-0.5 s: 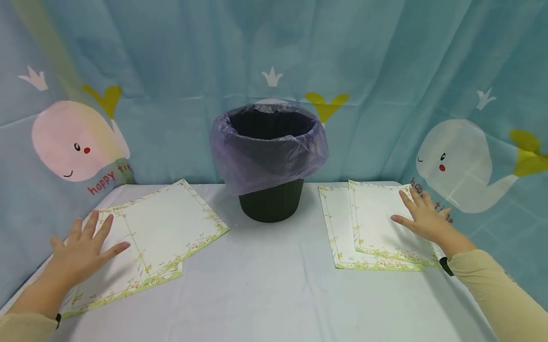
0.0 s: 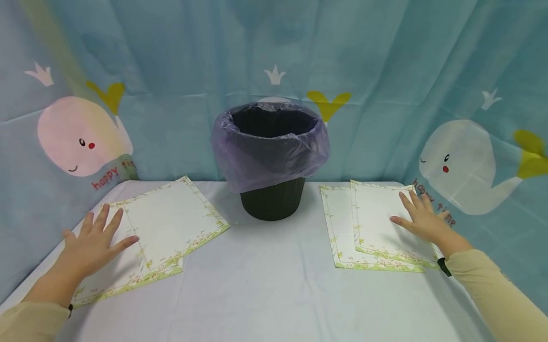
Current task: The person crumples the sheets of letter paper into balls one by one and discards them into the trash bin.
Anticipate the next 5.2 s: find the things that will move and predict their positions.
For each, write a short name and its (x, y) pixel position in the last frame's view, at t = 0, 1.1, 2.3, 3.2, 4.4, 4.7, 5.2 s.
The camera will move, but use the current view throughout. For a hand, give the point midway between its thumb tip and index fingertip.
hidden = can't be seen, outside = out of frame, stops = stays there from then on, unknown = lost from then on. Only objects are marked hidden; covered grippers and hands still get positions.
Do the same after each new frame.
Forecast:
left hand: (119, 223) (130, 224) (139, 228) (138, 236) (144, 240) stops
right hand: (393, 205) (391, 204) (387, 209) (295, 236) (194, 231) (194, 233) (189, 227)

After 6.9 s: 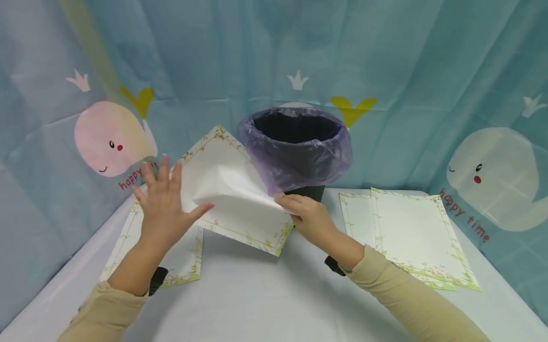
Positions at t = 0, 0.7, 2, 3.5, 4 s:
white letter paper with floral border: (233, 192) (234, 219) (279, 206) (278, 197) (294, 206)
left hand: (190, 184) (217, 216) (248, 213) (267, 179) (280, 189)
right hand: (278, 207) (283, 213) (287, 208) stops

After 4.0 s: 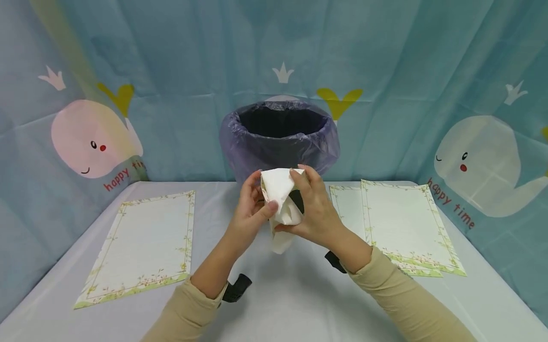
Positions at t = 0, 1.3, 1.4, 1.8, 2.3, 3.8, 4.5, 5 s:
white letter paper with floral border: (280, 201) (293, 199) (291, 198) (280, 197) (278, 198) (292, 213) (282, 206) (290, 215)
left hand: (265, 184) (285, 208) (285, 211) (268, 207) (269, 209) (282, 216) (264, 201) (274, 212)
right hand: (276, 205) (299, 193) (300, 192) (279, 200) (273, 212) (290, 213) (283, 205) (281, 222)

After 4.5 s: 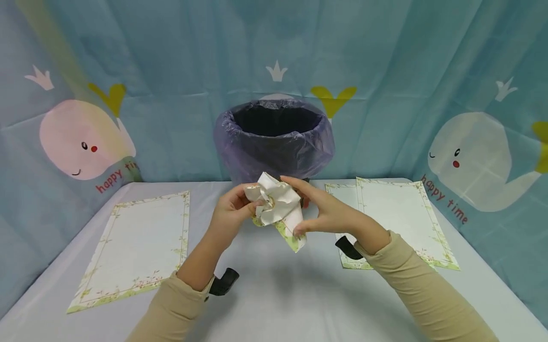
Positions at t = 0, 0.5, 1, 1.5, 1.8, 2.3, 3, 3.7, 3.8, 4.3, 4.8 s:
white letter paper with floral border: (277, 205) (285, 214) (290, 201) (285, 203) (285, 209) (281, 206) (281, 199) (278, 198) (279, 197) (278, 198) (283, 200)
left hand: (259, 201) (269, 211) (271, 198) (269, 211) (269, 214) (265, 211) (268, 194) (262, 190) (263, 189) (264, 191) (265, 196)
right hand: (278, 204) (276, 221) (282, 205) (285, 201) (286, 211) (282, 221) (281, 203) (281, 200) (282, 199) (278, 202) (275, 198)

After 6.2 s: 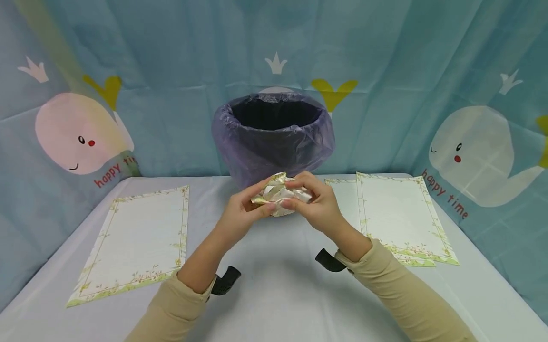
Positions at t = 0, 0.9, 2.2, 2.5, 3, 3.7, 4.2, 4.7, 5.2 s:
white letter paper with floral border: (281, 195) (280, 191) (282, 203) (281, 195) (280, 199) (279, 199) (272, 188) (275, 197) (278, 194)
left hand: (268, 192) (264, 187) (268, 207) (264, 202) (271, 196) (267, 196) (261, 191) (264, 202) (268, 198)
right hand: (277, 197) (276, 186) (271, 205) (275, 194) (271, 203) (272, 202) (271, 191) (262, 204) (269, 199)

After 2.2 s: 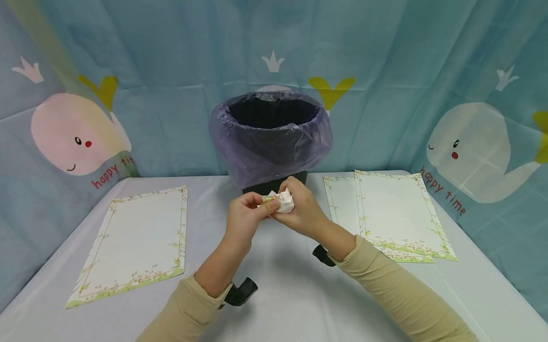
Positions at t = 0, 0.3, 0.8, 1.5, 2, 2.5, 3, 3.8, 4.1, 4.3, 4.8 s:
white letter paper with floral border: (280, 201) (280, 193) (279, 197) (277, 197) (270, 187) (273, 196) (276, 193) (270, 185) (269, 189) (271, 193) (275, 192)
left hand: (267, 206) (262, 200) (269, 194) (265, 194) (259, 189) (263, 200) (267, 196) (260, 185) (260, 191) (261, 195) (260, 187)
right hand: (269, 203) (273, 192) (269, 201) (271, 201) (270, 189) (260, 203) (267, 197) (275, 175) (270, 187) (272, 194) (274, 191)

